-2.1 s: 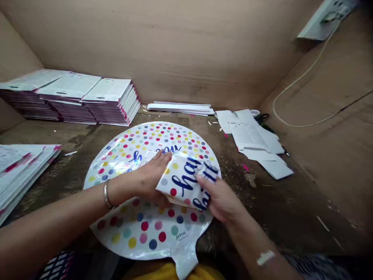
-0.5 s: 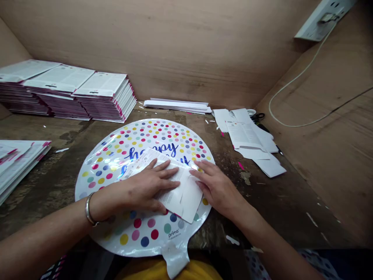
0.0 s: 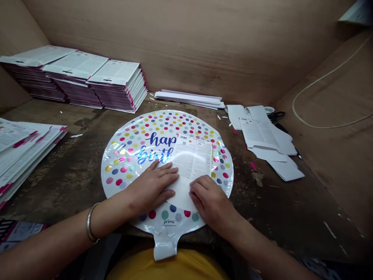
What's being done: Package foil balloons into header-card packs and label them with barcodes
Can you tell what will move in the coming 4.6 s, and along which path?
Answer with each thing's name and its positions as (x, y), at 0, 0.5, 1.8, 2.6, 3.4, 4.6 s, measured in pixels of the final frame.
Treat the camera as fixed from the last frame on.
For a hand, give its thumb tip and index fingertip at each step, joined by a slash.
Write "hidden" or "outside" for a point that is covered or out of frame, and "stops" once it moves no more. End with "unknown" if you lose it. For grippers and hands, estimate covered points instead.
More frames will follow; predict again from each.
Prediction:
white printed card sleeve: (191, 170) (185, 164) (186, 165) (187, 159) stops
right hand: (194, 189)/(190, 194) (190, 187)/(183, 188) (191, 192)/(182, 195) (178, 178)/(177, 183) (185, 184)/(178, 183) (184, 177)/(182, 180)

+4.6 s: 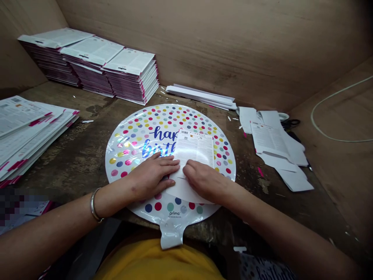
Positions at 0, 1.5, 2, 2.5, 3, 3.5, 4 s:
white printed card sleeve: (195, 157) (194, 158) (194, 154) (191, 154) (195, 154) (191, 155) (195, 149)
left hand: (174, 181)/(182, 168) (181, 185)/(187, 187) (181, 173)/(175, 169) (182, 187)/(187, 183) (188, 179)/(181, 182) (180, 170)/(174, 145) (184, 163)/(182, 153)
right hand: (190, 175)/(187, 177) (202, 195)/(197, 187) (204, 179)/(207, 178) (203, 191)/(196, 183) (200, 180)/(199, 189) (199, 179)/(206, 177) (207, 173)/(220, 161)

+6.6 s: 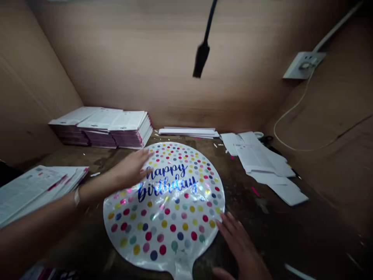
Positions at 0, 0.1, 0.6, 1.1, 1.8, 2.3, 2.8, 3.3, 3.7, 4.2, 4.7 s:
polka-dot happy birthday foil balloon: (166, 194) (167, 198) (181, 186) (187, 186) (185, 172) (180, 173) (181, 173) (182, 174) (195, 176) (190, 216) (185, 206)
left hand: (151, 172)/(153, 156) (158, 222)/(166, 196) (155, 230)/(169, 210) (148, 211)/(160, 204) (144, 175)/(142, 180) (163, 182)/(165, 170) (191, 213)/(194, 192) (145, 201)/(146, 184) (193, 202)/(198, 199) (163, 227)/(168, 221) (155, 204)/(161, 203)

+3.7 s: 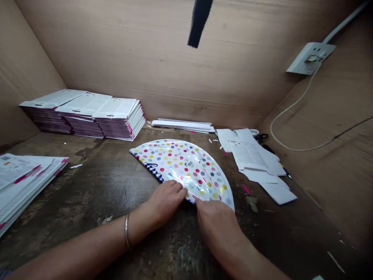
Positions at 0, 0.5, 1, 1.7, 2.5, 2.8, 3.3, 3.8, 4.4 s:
polka-dot happy birthday foil balloon: (185, 170) (177, 211) (172, 200) (172, 198) (168, 182) (168, 182) stops
left hand: (181, 197)/(187, 193) (146, 223)/(152, 217) (139, 199)/(146, 197) (132, 204)/(137, 207) (132, 194)/(135, 190) (133, 194)/(142, 193) (134, 191)/(141, 181) (168, 197)/(169, 176) (149, 184)/(147, 167)
right hand: (204, 210)/(198, 204) (214, 218)/(201, 203) (208, 190)/(201, 194) (207, 195)/(202, 200) (201, 183)/(205, 191) (201, 181)/(204, 190) (201, 185)/(202, 189) (184, 200)/(184, 179) (176, 192)/(168, 180)

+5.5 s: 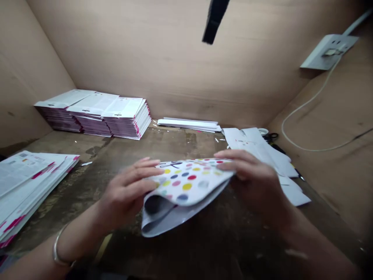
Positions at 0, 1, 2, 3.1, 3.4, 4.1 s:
polka-dot happy birthday foil balloon: (184, 189) (189, 193) (192, 193) (174, 216) (177, 189) (180, 189)
right hand: (218, 171)/(213, 169) (205, 194)/(207, 200) (209, 194)/(207, 182) (193, 223)/(178, 210) (192, 206)/(187, 212) (196, 197)/(190, 195)

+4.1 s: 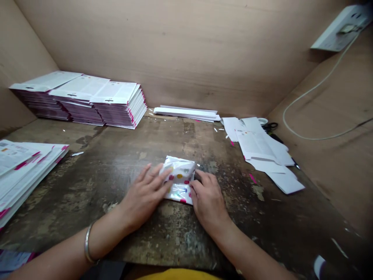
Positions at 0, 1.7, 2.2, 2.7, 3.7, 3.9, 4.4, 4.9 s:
polka-dot happy birthday foil balloon: (178, 180) (187, 200) hidden hidden (216, 188) (235, 193) (202, 206) (191, 197)
white printed card sleeve: (12, 156) (12, 156) outside outside (174, 206) (175, 205) (158, 199) (155, 190)
left hand: (162, 187)/(170, 181) (122, 176)/(122, 165) outside outside (173, 228)/(187, 185) (177, 239)/(187, 180) (180, 229)/(180, 175) (169, 234)/(182, 175)
right hand: (194, 187)/(189, 185) (189, 197)/(187, 183) unknown

